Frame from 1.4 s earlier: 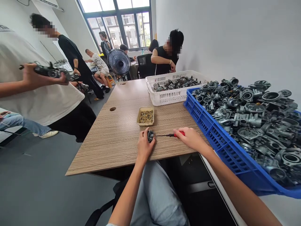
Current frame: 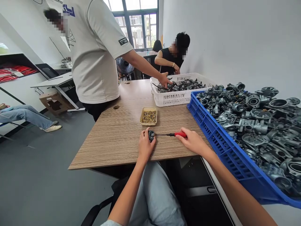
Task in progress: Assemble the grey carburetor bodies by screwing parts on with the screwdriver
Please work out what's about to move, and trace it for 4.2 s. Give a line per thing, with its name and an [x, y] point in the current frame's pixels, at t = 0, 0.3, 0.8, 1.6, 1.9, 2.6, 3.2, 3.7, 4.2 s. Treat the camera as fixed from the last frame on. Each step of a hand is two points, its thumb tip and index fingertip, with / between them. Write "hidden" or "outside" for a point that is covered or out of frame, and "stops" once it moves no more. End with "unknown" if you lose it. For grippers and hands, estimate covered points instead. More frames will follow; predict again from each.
red-handled screwdriver: [172, 134] [174, 131] [172, 133] [170, 133] [171, 133] [171, 134] [170, 134] [171, 134] [179, 128]
right hand: [177, 135]/[183, 138] [178, 133]/[182, 135] [177, 135]/[179, 135] [179, 135]/[172, 131] [179, 136]/[172, 131] [177, 137]/[175, 136] [176, 135]/[170, 134] [175, 136]/[173, 135] [182, 129]/[181, 129]

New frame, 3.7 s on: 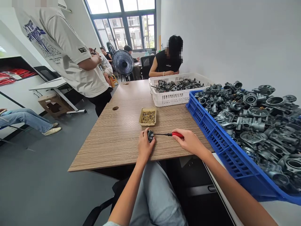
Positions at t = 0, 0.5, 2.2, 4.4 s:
red-handled screwdriver: [170, 134] [178, 128] hidden [178, 127]
grey carburetor body: [150, 136] [154, 136] [160, 126] hidden
left hand: [153, 137]/[149, 128] [157, 139]/[153, 128] [145, 132]/[147, 131] [153, 134]/[152, 131]
right hand: [174, 136]/[172, 135] [181, 129]/[180, 129] [161, 129]/[165, 125] unknown

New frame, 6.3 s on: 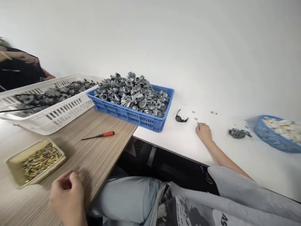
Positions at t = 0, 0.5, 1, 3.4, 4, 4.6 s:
grey carburetor body: hidden hidden hidden hidden [160, 111] [161, 99]
left hand: [77, 173]/[74, 171] [78, 172]/[78, 171] [78, 173]/[77, 171] [83, 171]/[82, 172] [83, 171]/[84, 171] [84, 170]/[85, 171]

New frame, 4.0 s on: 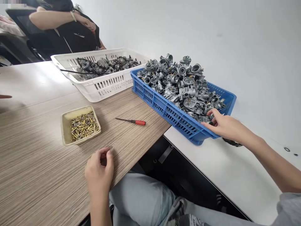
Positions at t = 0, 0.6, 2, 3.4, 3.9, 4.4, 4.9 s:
grey carburetor body: [210, 119] [229, 105] [103, 150] [107, 146] stops
left hand: [109, 152]/[110, 151] [111, 152]/[111, 151] [107, 157]/[101, 149] [76, 130]/[79, 129] [78, 129]/[80, 128] [83, 122]/[87, 121] [85, 122]/[91, 122]
right hand: [201, 122]/[207, 117] [233, 105]/[229, 102] [104, 143]/[109, 149] [124, 126]/[122, 129] stops

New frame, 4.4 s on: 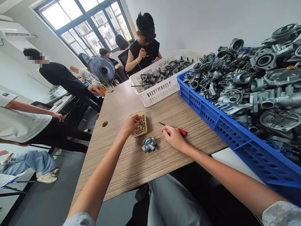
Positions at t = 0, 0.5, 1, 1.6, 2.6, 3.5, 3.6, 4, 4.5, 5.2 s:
red-handled screwdriver: [175, 129] [175, 129] [175, 129] [175, 129] [175, 129] [175, 129] [171, 128] [174, 126] [167, 135] [162, 139]
left hand: [138, 122]/[140, 121] [139, 122]/[143, 122] [139, 124]/[142, 123] [140, 123]/[141, 123] [146, 143]/[148, 142] [152, 147]/[149, 141] [152, 147]/[149, 142] [149, 149]/[150, 146] stops
right hand: [164, 131]/[162, 134] [164, 131]/[161, 134] [164, 131]/[161, 134] [164, 131]/[161, 134] [164, 131]/[161, 134] [164, 129]/[161, 132] [165, 127]/[163, 127] [175, 131]/[177, 129] [166, 140]/[167, 137] [163, 143]/[160, 143]

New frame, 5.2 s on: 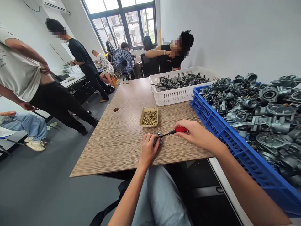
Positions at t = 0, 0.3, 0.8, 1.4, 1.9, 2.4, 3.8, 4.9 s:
red-handled screwdriver: [174, 132] [173, 133] [172, 135] [171, 134] [171, 134] [168, 131] [167, 135] [167, 135]
left hand: [158, 139]/[159, 137] [158, 139]/[159, 137] [157, 138]/[158, 137] [157, 138]/[158, 137] [157, 138]/[158, 136] [157, 138]/[158, 136] [156, 138]/[156, 132] [155, 137]/[155, 131]
right hand: [178, 133]/[175, 132] [178, 134]/[177, 134] [178, 136]/[179, 139] [174, 135]/[176, 137] [177, 136]/[176, 136] [173, 132]/[171, 130] [171, 137]/[173, 137] [171, 137]/[171, 134]

